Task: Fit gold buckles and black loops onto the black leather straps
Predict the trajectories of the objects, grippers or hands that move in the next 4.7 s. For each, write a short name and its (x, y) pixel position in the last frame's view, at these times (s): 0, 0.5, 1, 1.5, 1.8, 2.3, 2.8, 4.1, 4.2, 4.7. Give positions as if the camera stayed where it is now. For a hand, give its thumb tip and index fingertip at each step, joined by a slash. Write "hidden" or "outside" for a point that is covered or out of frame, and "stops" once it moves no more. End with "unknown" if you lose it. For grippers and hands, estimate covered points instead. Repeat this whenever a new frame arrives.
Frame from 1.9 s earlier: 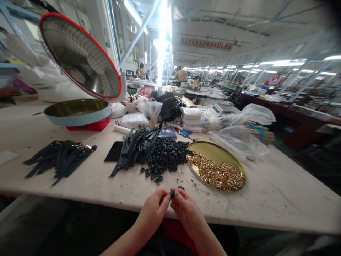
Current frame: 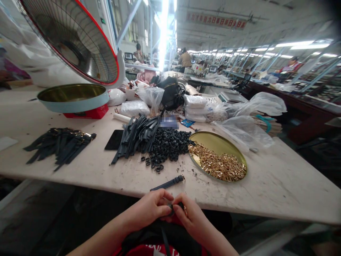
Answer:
black leather strap with gold buckle: (168, 211) (170, 217) (169, 196) (170, 182) (164, 189) (163, 188) (168, 186) stops
black leather strap: hidden hidden hidden hidden hidden (122, 148) (119, 153) (151, 180) (156, 176) (161, 191)
small black loop: hidden hidden hidden hidden hidden hidden hidden (168, 170) (172, 169) (169, 186)
left hand: (171, 211)/(175, 203) (172, 216)/(177, 215) (170, 196)/(169, 207) (169, 182)/(171, 190) (152, 153)/(151, 157) (136, 148)/(134, 148) (124, 156)/(123, 155) (157, 168)/(157, 171) (160, 170)/(160, 172) (167, 190)/(165, 195)
right hand: (175, 207)/(173, 209) (178, 210)/(175, 211) (174, 191)/(170, 187) (172, 174)/(169, 175) (172, 171)/(171, 174) (173, 174)/(173, 171) (176, 170)/(173, 168) (169, 169)/(171, 172) (172, 167)/(173, 171) (170, 186)/(172, 185)

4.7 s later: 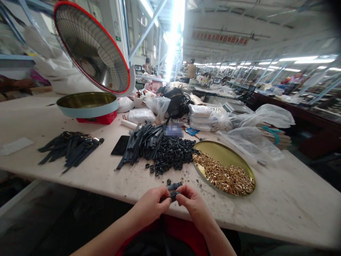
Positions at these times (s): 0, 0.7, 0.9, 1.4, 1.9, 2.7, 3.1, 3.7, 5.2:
black leather strap: (166, 199) (170, 174) (170, 172) (174, 183) (172, 190) (173, 191) (172, 190) (175, 194) (158, 180)
gold buckle: hidden hidden (196, 158) (184, 172) (179, 194) (172, 190) (172, 188) (174, 192) hidden
left hand: (172, 199)/(170, 204) (174, 176)/(172, 183) (174, 173)/(171, 180) (183, 170)/(182, 178) (180, 195)/(177, 199) (171, 195)/(172, 201) (172, 190)/(171, 197) (175, 193)/(174, 200) (159, 180)/(159, 185)
right hand: (175, 195)/(177, 194) (197, 165)/(194, 165) (198, 162)/(196, 163) (187, 169)/(188, 175) (178, 196)/(177, 189) (174, 191)/(174, 194) (177, 185)/(174, 188) (180, 191)/(178, 194) (168, 179)/(168, 179)

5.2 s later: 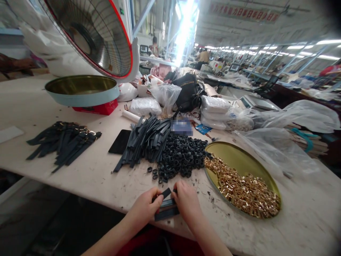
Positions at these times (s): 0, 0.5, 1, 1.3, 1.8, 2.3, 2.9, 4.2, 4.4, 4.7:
black leather strap: (161, 196) (172, 204) (178, 229) (181, 237) (180, 222) (179, 216) (185, 244) (185, 231) (179, 204) (168, 215)
gold buckle: hidden hidden hidden hidden (177, 220) (191, 209) (201, 244) hidden hidden hidden
small black loop: (175, 190) (184, 198) (185, 231) hidden hidden hidden hidden hidden hidden hidden
left hand: (163, 196)/(163, 203) (174, 208)/(176, 213) (180, 239)/(182, 245) (186, 251)/(190, 245) (181, 225)/(177, 219) (185, 222)/(183, 219) outside/(191, 249) (189, 241)/(186, 253) (183, 212)/(181, 222) (162, 166)/(162, 165)
right hand: (174, 192)/(174, 192) (186, 193)/(183, 194) (192, 231)/(190, 235) (192, 238)/(189, 240) (194, 222)/(185, 224) (190, 213)/(187, 217) (194, 241)/(192, 242) (192, 231)/(185, 228) (187, 205)/(182, 206) (178, 198)/(176, 194)

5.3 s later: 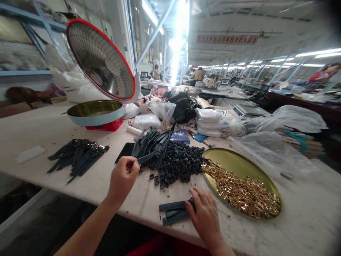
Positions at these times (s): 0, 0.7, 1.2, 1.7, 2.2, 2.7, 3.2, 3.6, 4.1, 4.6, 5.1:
black leather strap: (145, 159) (158, 219) (162, 201) (171, 195) (177, 215) (176, 193) (181, 187) (186, 191) (182, 214) (182, 216) (181, 208)
gold buckle: hidden hidden hidden hidden hidden hidden (213, 172) (196, 192) (193, 219) (184, 215) (182, 207)
small black loop: hidden hidden (184, 178) (184, 185) (180, 215) hidden hidden hidden hidden hidden hidden
left hand: (137, 162)/(136, 161) (172, 210)/(173, 212) (172, 193)/(173, 194) (174, 194)/(175, 201) (177, 218)/(180, 225) (178, 195)/(179, 202) (185, 188)/(182, 195) (197, 194)/(195, 198) (190, 221)/(187, 224) (186, 221)/(186, 230) (186, 212)/(184, 220)
right hand: (186, 201)/(187, 190) (184, 186)/(181, 185) (187, 180)/(185, 180) (184, 184)/(186, 189) (183, 212)/(185, 210) (211, 176)/(209, 177) (214, 173)/(214, 175) (195, 198)/(197, 199) (191, 227)/(188, 215) (188, 215)/(186, 215) (188, 208)/(186, 211)

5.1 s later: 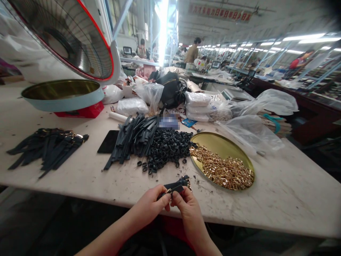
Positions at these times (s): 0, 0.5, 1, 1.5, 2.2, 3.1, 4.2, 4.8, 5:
black leather strap: (168, 193) (172, 204) (172, 202) (164, 172) (168, 190) (164, 208) (170, 208) (167, 237) (169, 238)
gold buckle: (169, 191) (169, 202) hidden hidden hidden (172, 218) (180, 200) hidden hidden
small black loop: hidden hidden hidden (182, 158) (174, 188) hidden hidden hidden hidden
left hand: (172, 196)/(171, 203) (174, 207)/(169, 215) (173, 207)/(173, 201) (167, 171)/(166, 178) (172, 194)/(170, 202) (167, 207)/(163, 202) (171, 212)/(171, 207) (169, 244)/outside (170, 240)/outside
right hand: (174, 192)/(173, 195) (176, 205)/(177, 204) (189, 187)/(180, 195) (182, 159)/(182, 162) (176, 189)/(175, 186) (171, 207)/(174, 211) (173, 200)/(177, 203) (175, 236)/(173, 241) (178, 232)/(174, 234)

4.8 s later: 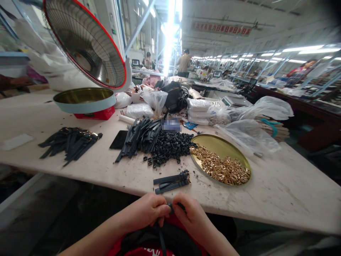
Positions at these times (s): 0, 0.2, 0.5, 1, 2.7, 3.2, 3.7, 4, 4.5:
black leather strap with gold buckle: (168, 178) (168, 178) (168, 178) (168, 178) (84, 139) hidden hidden hidden hidden
black leather strap with gold buckle: (172, 183) (172, 183) (172, 183) (172, 183) (86, 140) hidden hidden hidden hidden
black leather strap: (172, 188) (172, 188) (172, 188) (172, 188) (88, 140) hidden hidden hidden hidden
black leather strap: (168, 206) (170, 208) (176, 197) (177, 191) (90, 140) hidden hidden hidden hidden
black leather strap: hidden hidden hidden hidden hidden hidden (139, 123) (177, 175) (159, 188)
left hand: (170, 209)/(168, 222) (170, 208)/(168, 222) (175, 200)/(174, 209) (179, 192)/(177, 201) (96, 145)/(98, 137) (106, 129)/(109, 126) (142, 124)/(138, 129) (164, 181)/(156, 182) (172, 181)/(175, 181)
right hand: (174, 206)/(173, 211) (177, 204)/(173, 207) (180, 194)/(176, 193) (181, 187)/(177, 187) (176, 178)/(179, 174) unknown

